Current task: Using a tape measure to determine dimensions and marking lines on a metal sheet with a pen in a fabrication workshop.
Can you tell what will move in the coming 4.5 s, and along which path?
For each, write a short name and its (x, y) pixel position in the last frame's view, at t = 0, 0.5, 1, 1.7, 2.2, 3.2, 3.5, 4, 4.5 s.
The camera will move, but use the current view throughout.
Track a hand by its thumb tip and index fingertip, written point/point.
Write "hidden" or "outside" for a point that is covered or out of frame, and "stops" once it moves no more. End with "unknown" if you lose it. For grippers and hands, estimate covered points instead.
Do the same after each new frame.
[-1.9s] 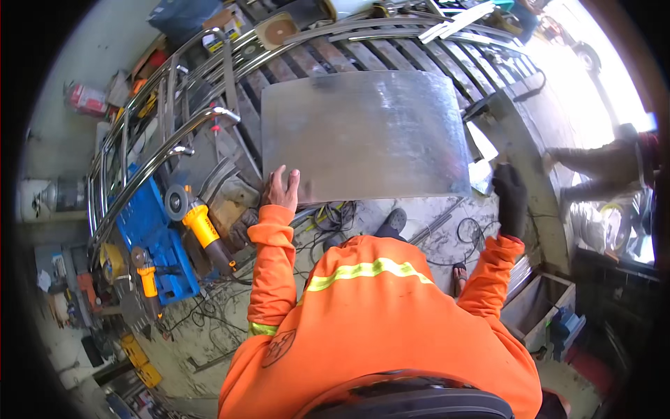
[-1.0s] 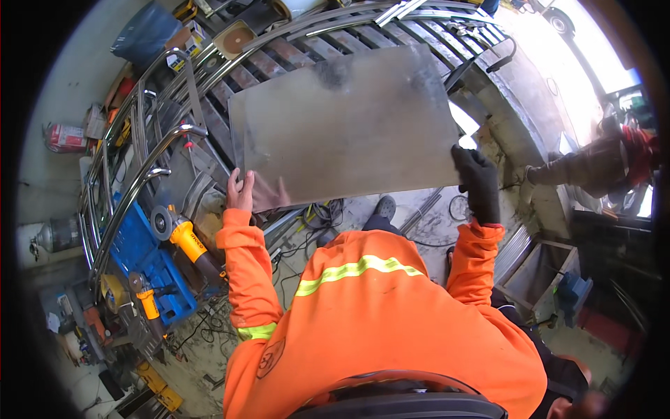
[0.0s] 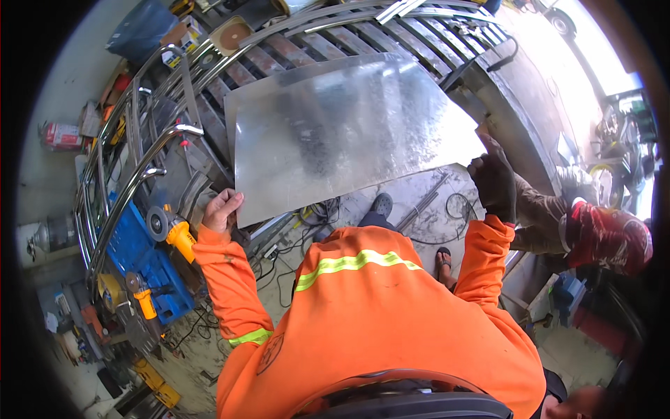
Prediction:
rectangular stainless steel sheet: (345, 136) (334, 133) (325, 126) (334, 123) (331, 126) (335, 112) (339, 107) (335, 99) (329, 115)
left hand: (237, 194)/(236, 197) (266, 180)/(257, 174) (312, 158)/(301, 149) (303, 162)/(298, 154) (303, 166)/(297, 158) (287, 136)/(270, 137) (283, 136)/(266, 140) (275, 134)/(256, 140) (280, 135)/(264, 138)
right hand: (473, 161)/(474, 141) (444, 148)/(453, 139) (383, 155)/(385, 141) (383, 156)/(386, 143) (382, 158)/(384, 146) (360, 66)/(354, 66) (369, 123)/(363, 113) (365, 121)/(363, 114) (371, 90)/(362, 83)

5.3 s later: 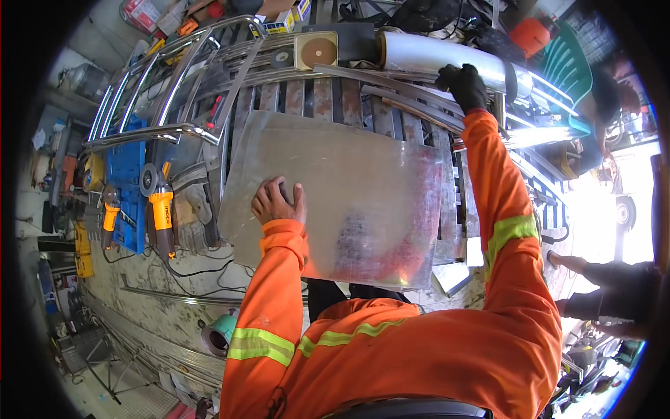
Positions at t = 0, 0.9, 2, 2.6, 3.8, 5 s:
rectangular stainless steel sheet: (340, 204) (324, 197) (315, 204) (350, 211) (342, 210) (342, 210)
black and yellow tape measure: (447, 79) (378, 242) (377, 232) (362, 266) (399, 291) (427, 287)
left hand: (297, 187)/(280, 179) (279, 185)/(261, 183) (246, 281)/(252, 292) (318, 252)/(326, 256) (405, 302)/(407, 285) (357, 186)/(344, 173)
right hand: (445, 69)/(461, 68) (374, 222)/(372, 211) (370, 220)/(375, 207) (364, 267)/(361, 252) (389, 305)/(420, 262) (440, 267)/(434, 268)

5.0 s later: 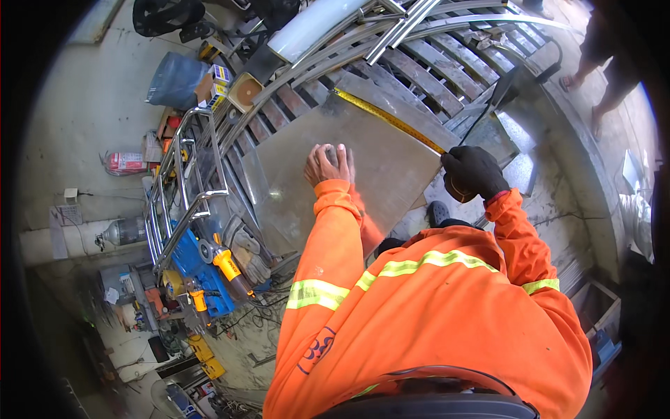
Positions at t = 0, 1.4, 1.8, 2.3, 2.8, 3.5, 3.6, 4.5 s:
black and yellow tape measure: (459, 185) (465, 197) stops
left hand: (341, 148)/(327, 147) (338, 147)/(325, 146) (338, 147)/(325, 146) (338, 147)/(325, 146) (385, 130)/(367, 115) (387, 129)/(343, 92) (384, 130)/(344, 91) (382, 131)/(345, 90)
right hand: (449, 157)/(452, 165) (460, 168)/(460, 175) stops

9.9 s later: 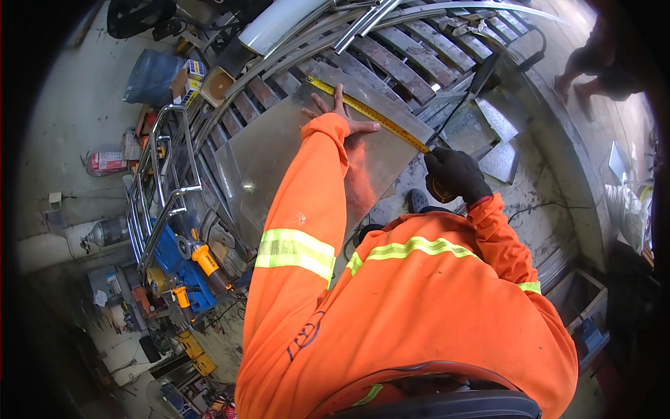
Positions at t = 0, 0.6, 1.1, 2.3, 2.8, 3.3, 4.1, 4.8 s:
black and yellow tape measure: (442, 189) (427, 186) stops

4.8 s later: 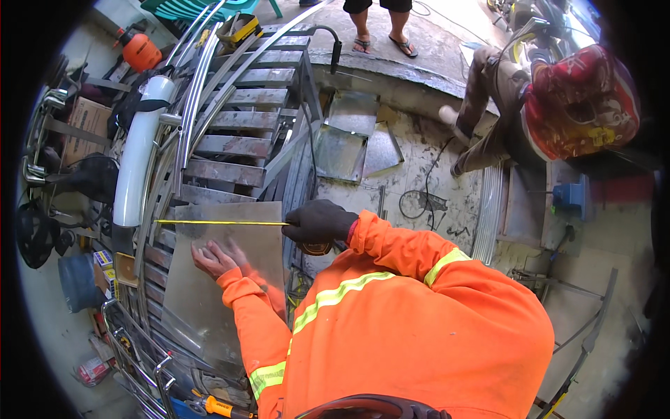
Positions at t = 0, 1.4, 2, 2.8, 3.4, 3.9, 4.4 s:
black and yellow tape measure: (314, 245) (339, 240) (291, 330) (263, 315) (255, 326) (256, 333) (259, 337)
left hand: (212, 242)/(191, 243) (269, 272)/(255, 270) (284, 313)/(289, 302) (241, 304)/(247, 306) (229, 323)/(242, 323) (228, 341)/(240, 338) (231, 344)/(243, 342)
right hand: (289, 231)/(296, 228) (305, 232)/(315, 236) (251, 298)/(248, 297) (269, 251)/(254, 235) (236, 55)/(239, 53) (232, 36)/(230, 34) (228, 5)/(227, 4)

